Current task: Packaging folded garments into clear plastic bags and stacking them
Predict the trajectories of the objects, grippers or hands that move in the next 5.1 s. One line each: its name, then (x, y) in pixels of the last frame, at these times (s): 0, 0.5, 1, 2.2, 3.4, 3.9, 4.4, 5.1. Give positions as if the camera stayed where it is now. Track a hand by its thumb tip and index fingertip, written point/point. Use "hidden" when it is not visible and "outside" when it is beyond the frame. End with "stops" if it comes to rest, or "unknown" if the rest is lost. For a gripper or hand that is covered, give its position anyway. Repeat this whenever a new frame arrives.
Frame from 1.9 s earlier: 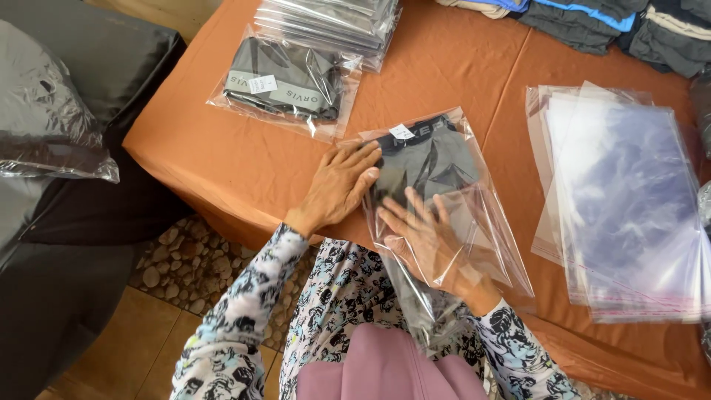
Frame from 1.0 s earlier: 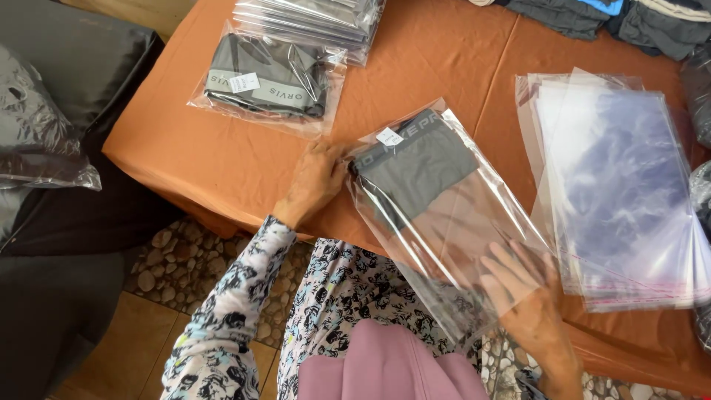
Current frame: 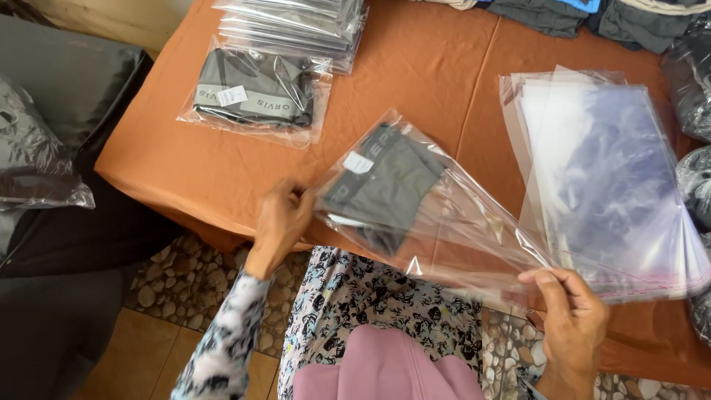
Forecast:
bagged dark Nike Pro underwear: (400, 200) (402, 225) (412, 218) (402, 188) (403, 193) (395, 200) (393, 201) (409, 199)
left hand: (308, 196)/(308, 196) (320, 252)/(328, 260) (339, 157)/(332, 151) (355, 113)/(346, 90) (371, 261)/(361, 211) (323, 247)/(327, 256) (319, 202)/(309, 206) (407, 148)/(395, 133)
right hand: (539, 278)/(532, 273) (578, 263)/(577, 254) (544, 180)/(547, 176) (563, 145)/(567, 131) (444, 301)/(455, 262) (403, 290)/(411, 262) (419, 277)/(395, 270) (430, 269)/(420, 272)

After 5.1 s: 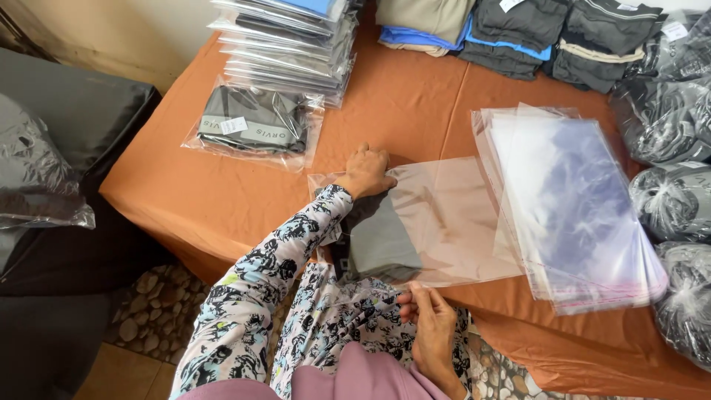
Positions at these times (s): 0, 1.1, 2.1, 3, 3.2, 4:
bagged dark Nike Pro underwear: (394, 226) (395, 233) (409, 236) (406, 244) (405, 246) (420, 260)
left hand: (391, 180)/(381, 167) (336, 205)/(328, 203) (331, 204)/(331, 194) (335, 225)/(331, 213) (336, 221)/(332, 216) (326, 215)/(320, 203)
right hand: (415, 289)/(406, 292) (476, 263)/(474, 252) (497, 254)/(506, 237) (494, 253)/(497, 240) (484, 259)/(490, 245) (533, 280)/(546, 275)

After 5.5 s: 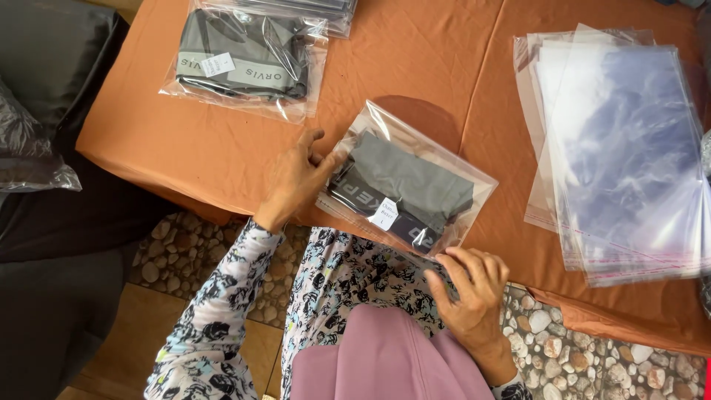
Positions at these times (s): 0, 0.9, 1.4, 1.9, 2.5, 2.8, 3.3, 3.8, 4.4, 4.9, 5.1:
bagged dark Nike Pro underwear: (405, 183) (407, 184) (405, 185) (407, 185) (414, 188) (413, 182) (413, 174) (414, 174) (415, 184) (418, 194) (416, 202)
left hand: (342, 154)/(318, 134) (446, 240)/(429, 181) (445, 273)/(447, 213) (421, 237)/(402, 176) (391, 107)/(390, 103) (396, 97)/(394, 97) (397, 100)/(387, 74) (442, 206)/(426, 150) (424, 207)/(399, 200) (382, 243)/(384, 269) (385, 248)/(388, 256)
right hand: (427, 270)/(439, 255) (490, 182)/(498, 179) (494, 189)/(494, 186) (486, 186)/(495, 184) (487, 178)/(485, 172) (488, 172)/(488, 163) (490, 170)/(487, 165) (490, 179)/(494, 161) (492, 214)/(493, 203) (490, 247)/(486, 243) (486, 268)/(480, 266)

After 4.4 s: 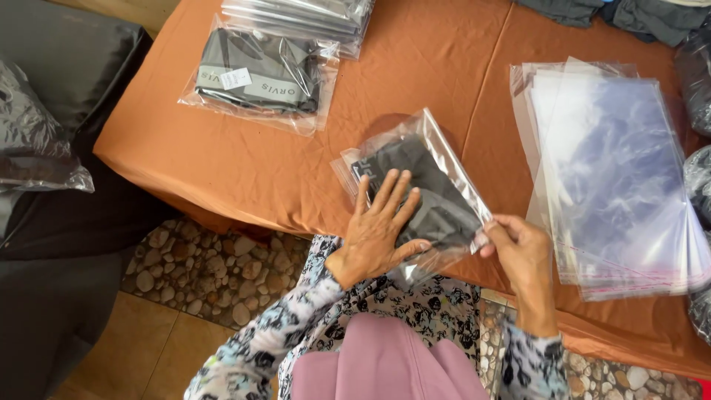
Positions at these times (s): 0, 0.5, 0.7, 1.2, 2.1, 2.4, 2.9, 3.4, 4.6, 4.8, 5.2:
bagged dark Nike Pro underwear: (413, 198) (416, 208) (414, 216) (404, 216) (402, 219) (399, 223) (384, 228) (369, 244) (381, 225) (373, 226) (373, 226)
bagged gray Orvis underwear: (261, 73) (261, 73) (261, 73) (261, 73) (261, 73) (261, 73) (261, 73) (245, 78) stops
left hand: (422, 221)/(398, 213) (379, 255)/(380, 281) (382, 260)/(385, 268) (365, 263)/(362, 270) (356, 257)/(354, 260) (346, 246)/(345, 248) (311, 142)/(299, 116) (326, 164)/(305, 132) (314, 250)/(321, 254) (300, 248)/(308, 248) (326, 264)/(324, 266)
right hand: (488, 231)/(489, 220) (485, 263)/(482, 258) (482, 284)/(476, 282) (452, 167)/(454, 153) (445, 163)/(444, 155) (465, 168)/(466, 158) (377, 130)/(373, 108) (310, 72)/(318, 67) (409, 292)/(414, 286) (394, 293)/(387, 285) (386, 296)/(383, 301)

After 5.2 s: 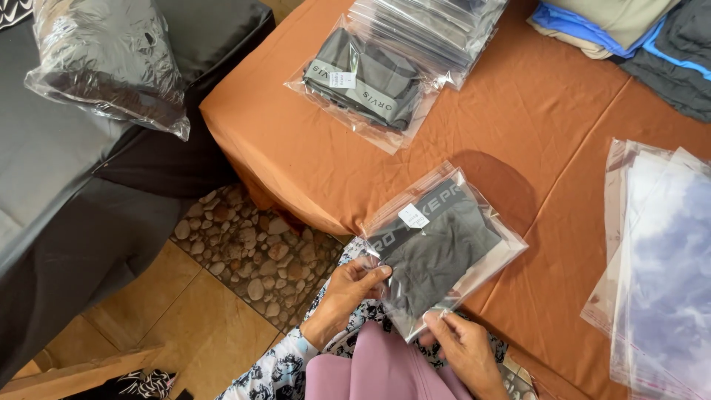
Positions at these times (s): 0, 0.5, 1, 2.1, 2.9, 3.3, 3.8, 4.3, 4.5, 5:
bagged dark Nike Pro underwear: (441, 251) (435, 249) (435, 249) (435, 249) (435, 249) (435, 249) (435, 249) (435, 249) (435, 249) (419, 248)
bagged gray Orvis underwear: (363, 83) (363, 83) (364, 95) (368, 133) (380, 113) (383, 113) (377, 92) (384, 109) stops
left hand: (386, 272)/(382, 272) (313, 115)/(293, 104) (301, 89)/(299, 89) (336, 91)/(335, 100) (381, 153)/(342, 96) (409, 168)/(402, 111) (419, 133)/(401, 78) (409, 159)/(404, 116) (374, 211)/(365, 221) (381, 272)/(376, 256)
right hand: (431, 321)/(423, 325) (464, 314)/(461, 309) (473, 306)/(464, 308) (472, 311)/(463, 310) (468, 309)/(462, 305) (462, 318)/(458, 312) (440, 330)/(435, 326) (479, 326)/(466, 316) (529, 276)/(530, 263) (488, 237)/(502, 222)

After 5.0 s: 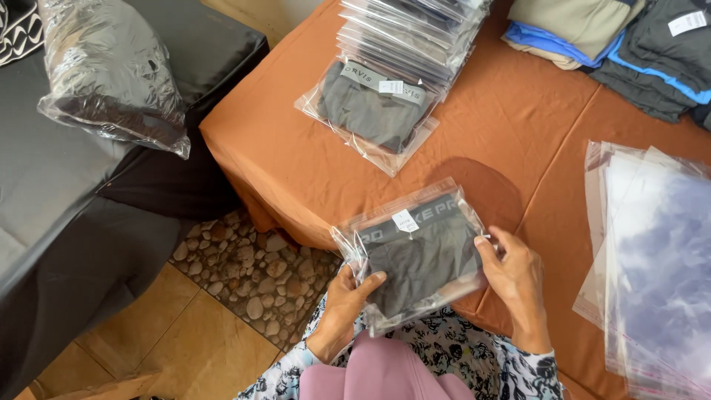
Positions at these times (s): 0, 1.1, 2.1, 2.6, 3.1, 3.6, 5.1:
bagged dark Nike Pro underwear: (416, 256) (376, 97) (368, 76) (371, 85) stops
empty clear plastic bag: (664, 272) (664, 272) (664, 272) (664, 272) (710, 296) (701, 293) (412, 269)
left hand: (380, 280)/(375, 265) (334, 82)/(327, 42) (388, 131)/(356, 77) (392, 151)/(373, 98) (407, 260)/(388, 204) (435, 281)/(425, 232) (363, 238)/(377, 237)
right hand: (481, 243)/(494, 228) (412, 116)/(413, 114) (395, 128)/(420, 117) (448, 167)/(459, 143) (631, 313)/(652, 306) (612, 308)/(628, 307) (482, 357)/(478, 374)

